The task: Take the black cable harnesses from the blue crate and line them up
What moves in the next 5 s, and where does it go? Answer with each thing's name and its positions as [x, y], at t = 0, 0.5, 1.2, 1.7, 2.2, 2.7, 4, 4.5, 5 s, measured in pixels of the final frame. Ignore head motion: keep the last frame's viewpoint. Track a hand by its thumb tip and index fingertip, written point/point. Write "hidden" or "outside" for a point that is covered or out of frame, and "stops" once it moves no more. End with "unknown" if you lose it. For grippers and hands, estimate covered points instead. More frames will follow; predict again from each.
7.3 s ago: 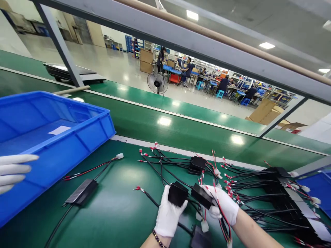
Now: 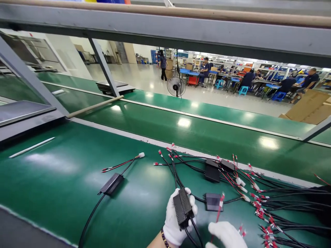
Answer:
bunch of black cable harnesses: [183, 207] [188, 215] [213, 226] [212, 226] [211, 230] [215, 234] [213, 232] [213, 171] [212, 175]
left hand: [181, 191]/[187, 193] [184, 195]/[192, 197] [200, 206]/[208, 199] [202, 205]/[207, 201] [202, 207]/[208, 203] [206, 232]/[212, 209] [210, 224]/[214, 210] [210, 161]/[212, 168] [172, 175]/[170, 172]

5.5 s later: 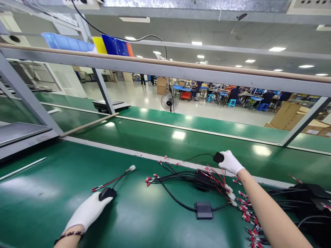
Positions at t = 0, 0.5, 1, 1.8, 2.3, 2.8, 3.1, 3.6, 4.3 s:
black cable harness with finned box: [219, 158] [202, 175] stops
black cable harness with white plug: [108, 195] [124, 206] [179, 215] outside [230, 246] [215, 202] [204, 173] [203, 185] [203, 185]
black cable harness with finned box: [204, 210] [204, 210] [204, 210] [204, 210] [204, 210] [204, 210] [204, 210] [203, 216] [208, 234]
left hand: [112, 195]/[109, 195] [123, 212]/[130, 187] [178, 234]/[179, 194] outside/[222, 228] outside/[228, 230] [204, 207]/[207, 187] [195, 173]/[197, 170] [202, 237]/[204, 209] [201, 236]/[196, 241]
right hand: [220, 165]/[218, 157] [204, 183]/[199, 169] [204, 197]/[203, 182] outside/[236, 239] outside/[251, 232] [245, 202]/[232, 200] [223, 170]/[216, 173] [206, 227]/[202, 207] outside/[209, 216]

